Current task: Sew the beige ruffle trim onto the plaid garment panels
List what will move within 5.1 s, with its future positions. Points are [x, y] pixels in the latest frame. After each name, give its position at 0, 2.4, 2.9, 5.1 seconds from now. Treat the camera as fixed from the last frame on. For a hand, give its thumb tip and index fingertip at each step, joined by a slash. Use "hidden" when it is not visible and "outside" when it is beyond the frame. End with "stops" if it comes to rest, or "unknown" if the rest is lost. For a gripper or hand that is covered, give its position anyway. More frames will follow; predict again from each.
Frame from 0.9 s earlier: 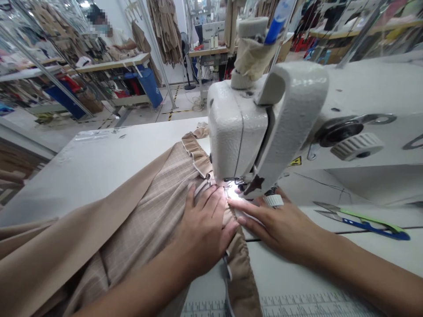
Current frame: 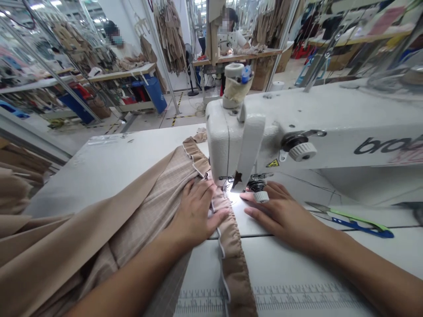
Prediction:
beige ruffle trim: [227, 229] [233, 267] [241, 296] [230, 253]
beige plaid garment: [135, 225] [119, 261] [119, 261] [140, 261]
left hand: [225, 208]/[219, 188] outside outside outside
right hand: [247, 208]/[243, 205] outside outside outside

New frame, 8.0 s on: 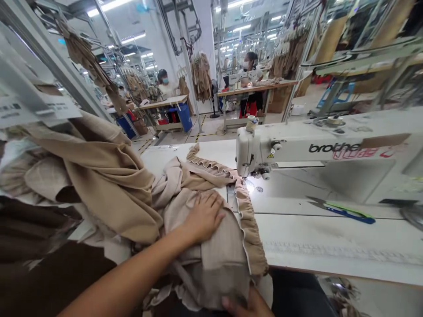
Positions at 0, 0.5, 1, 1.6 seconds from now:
beige ruffle trim: [247, 220] [247, 220] [247, 220] [256, 210]
beige plaid garment: [198, 229] [200, 226] [197, 218] [201, 200]
left hand: [224, 213]/[224, 201] [225, 191]/[221, 191] [230, 194]/[229, 196] [244, 189]/[242, 179]

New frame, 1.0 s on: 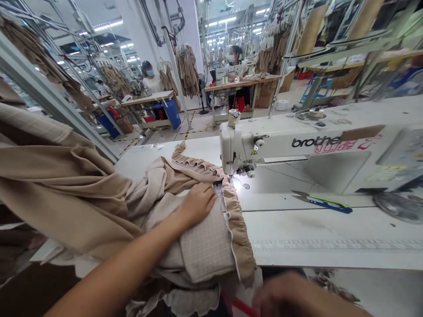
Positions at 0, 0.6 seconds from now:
beige ruffle trim: [235, 220] [243, 210]
beige plaid garment: [182, 225] [185, 205]
left hand: [216, 196]/[215, 198] [230, 190]/[228, 180]
right hand: [247, 274]/[245, 275] [235, 191]/[243, 201]

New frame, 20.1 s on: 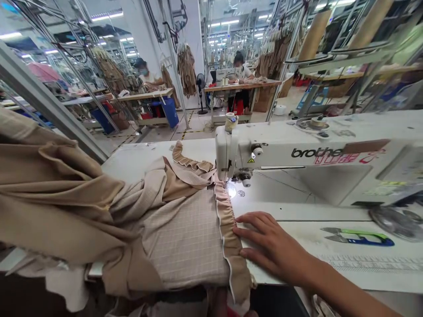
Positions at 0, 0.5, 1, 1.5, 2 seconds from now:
right hand: [242, 250]/[232, 232] [250, 228]/[237, 217] [242, 236]/[232, 226] [242, 233]/[231, 223] [239, 226]/[227, 213]

